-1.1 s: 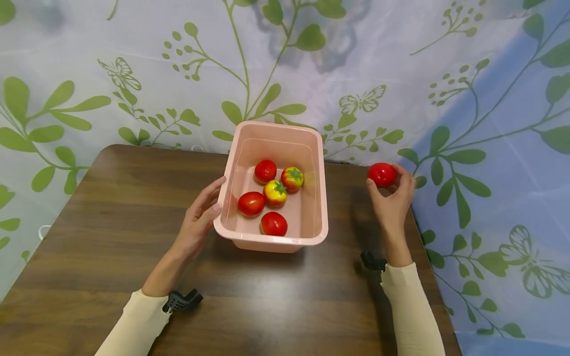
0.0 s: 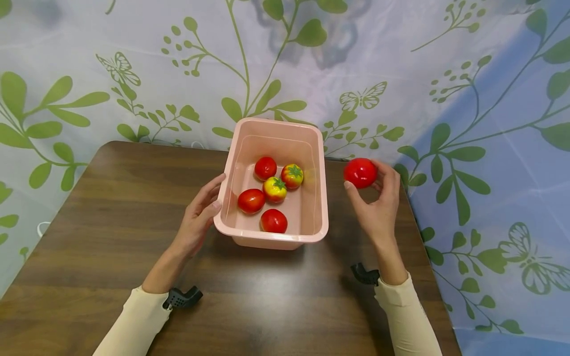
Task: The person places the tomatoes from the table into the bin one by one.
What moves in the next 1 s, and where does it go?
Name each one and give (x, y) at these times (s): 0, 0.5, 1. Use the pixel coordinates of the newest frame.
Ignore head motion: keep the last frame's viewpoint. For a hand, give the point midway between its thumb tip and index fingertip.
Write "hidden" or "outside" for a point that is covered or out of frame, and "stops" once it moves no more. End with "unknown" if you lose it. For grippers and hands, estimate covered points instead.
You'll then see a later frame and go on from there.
red tomato with a yellow-green top: (361, 173) (330, 176) (288, 204)
right hand: (365, 172) (334, 176) (331, 175)

